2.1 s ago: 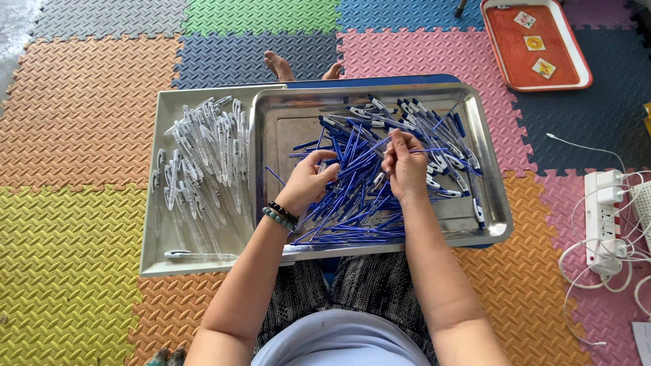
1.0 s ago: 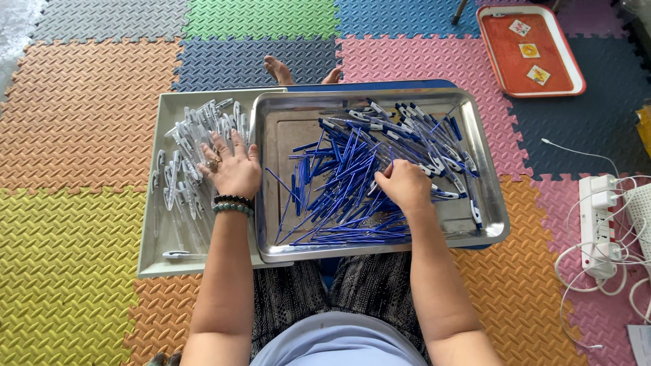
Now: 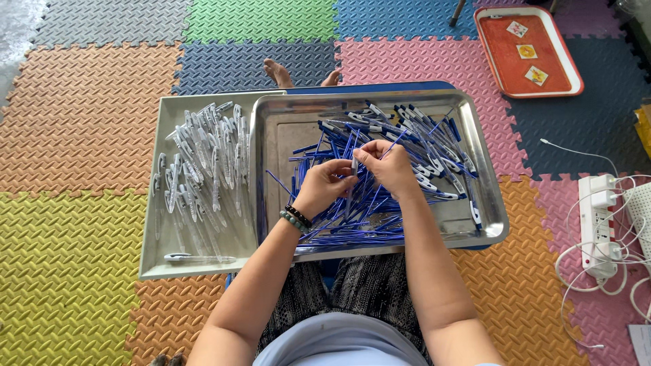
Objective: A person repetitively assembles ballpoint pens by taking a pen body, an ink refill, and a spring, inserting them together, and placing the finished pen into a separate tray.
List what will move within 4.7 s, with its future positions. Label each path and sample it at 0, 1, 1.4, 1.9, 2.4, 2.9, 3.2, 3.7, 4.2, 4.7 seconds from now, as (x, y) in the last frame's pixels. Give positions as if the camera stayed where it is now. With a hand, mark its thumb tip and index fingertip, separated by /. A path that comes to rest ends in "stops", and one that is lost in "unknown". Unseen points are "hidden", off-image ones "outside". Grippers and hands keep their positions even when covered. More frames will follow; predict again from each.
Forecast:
thin blue ink refill: (393, 145) (372, 154) (370, 156) (372, 157) (373, 157) (370, 158) (373, 158) (387, 154) (390, 154) (397, 152)
clear pen with white clip: (352, 179) (336, 172) (336, 170) (337, 168) (340, 167) (337, 166) (340, 167) (339, 167) (347, 176) (350, 175)
left hand: (355, 179)/(355, 164) (341, 174)/(338, 147) (342, 172)/(337, 145) (346, 173)/(340, 146) (345, 168)/(340, 150) (345, 169)/(337, 149) (347, 171)/(338, 146) (343, 170)/(341, 150) (350, 183)/(353, 161) (351, 186)/(351, 163)
right hand: (356, 151)/(359, 153) (339, 160)/(346, 155) (341, 160)/(348, 157) (341, 159)/(348, 157) (345, 157)/(353, 157) (341, 159)/(351, 157) (342, 159)/(351, 157) (362, 141)/(361, 141) (360, 142)/(359, 147) (370, 137)/(368, 142)

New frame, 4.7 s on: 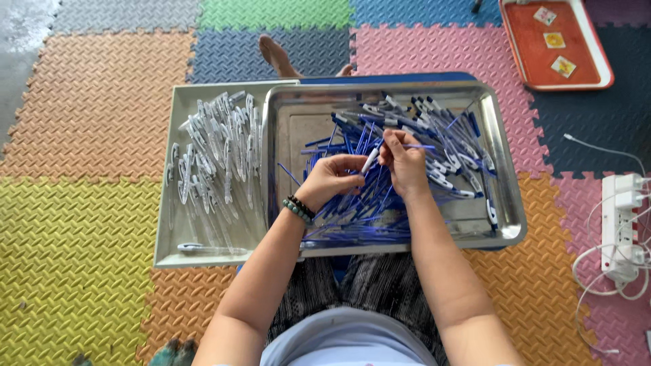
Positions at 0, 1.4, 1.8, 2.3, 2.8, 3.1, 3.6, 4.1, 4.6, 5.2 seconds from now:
thin blue ink refill: (414, 147) (414, 153) (414, 152) (417, 154) (403, 154) (400, 159) (371, 184) (357, 193) (381, 173) (406, 174)
clear pen with white clip: (364, 170) (357, 169) (357, 167) (357, 167) (326, 181) (323, 187) (310, 200) (309, 173) (282, 159) (226, 157)
left hand: (365, 181)/(366, 157) (357, 173)/(361, 155) (358, 173)/(361, 156) (357, 172)/(363, 156) (335, 176)/(344, 162) (332, 176)/(337, 166) (323, 186)/(336, 176) (325, 189)/(319, 188) (304, 173)/(299, 169) (249, 164)/(238, 140)
right hand: (386, 131)/(384, 136) (384, 135)/(378, 130) (385, 135)/(380, 134) (389, 135)/(384, 127) (376, 140)/(377, 135) (371, 142)/(376, 133) (340, 175)/(339, 169) (339, 170)/(337, 170) (365, 152)/(363, 149) (449, 159)/(445, 155)

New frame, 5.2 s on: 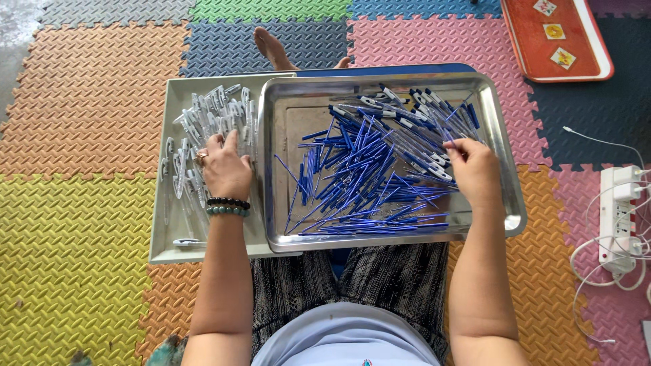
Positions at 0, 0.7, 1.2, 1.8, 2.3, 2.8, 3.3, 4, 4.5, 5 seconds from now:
thin blue ink refill: (405, 168) (436, 169) (412, 157) (380, 142) (377, 148) (375, 149) (386, 149) (400, 142) (399, 143) (418, 138)
clear pen with white clip: (453, 153) (406, 161) (354, 170) (344, 160) (343, 158) (344, 159) (345, 161) (358, 175) (356, 173) (353, 191)
left hand: (246, 159)/(234, 134) (351, 154)/(357, 144) (356, 183)/(361, 157) (350, 165)/(347, 142) (350, 164)/(346, 142) (351, 165)/(345, 144) (353, 167)/(349, 148) (360, 187)/(365, 168) (358, 185)/(362, 166) (356, 197)/(367, 167)
right hand: (448, 152)/(444, 149) (417, 164)/(416, 155) (364, 155)/(355, 154) (349, 148)/(356, 144) (348, 149)/(355, 147) (348, 149)/(353, 148) (355, 147)/(361, 146) (369, 135)/(365, 144) (366, 137)/(361, 143) (400, 123)/(389, 129)

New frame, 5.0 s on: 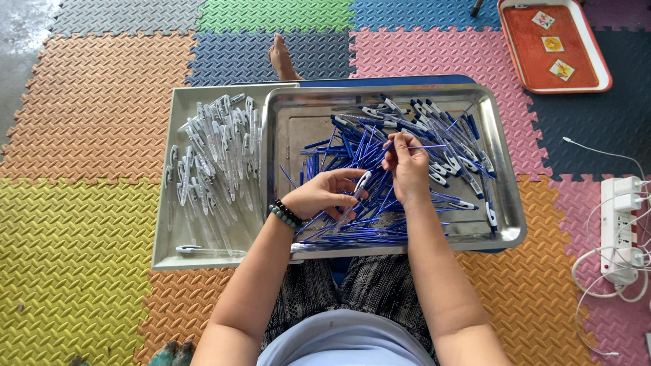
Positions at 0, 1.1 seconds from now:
clear pen with white clip: (354, 198) (340, 204)
left hand: (356, 204)/(367, 175) (343, 207)/(356, 192)
right hand: (400, 132)/(390, 138) (374, 148)/(381, 142)

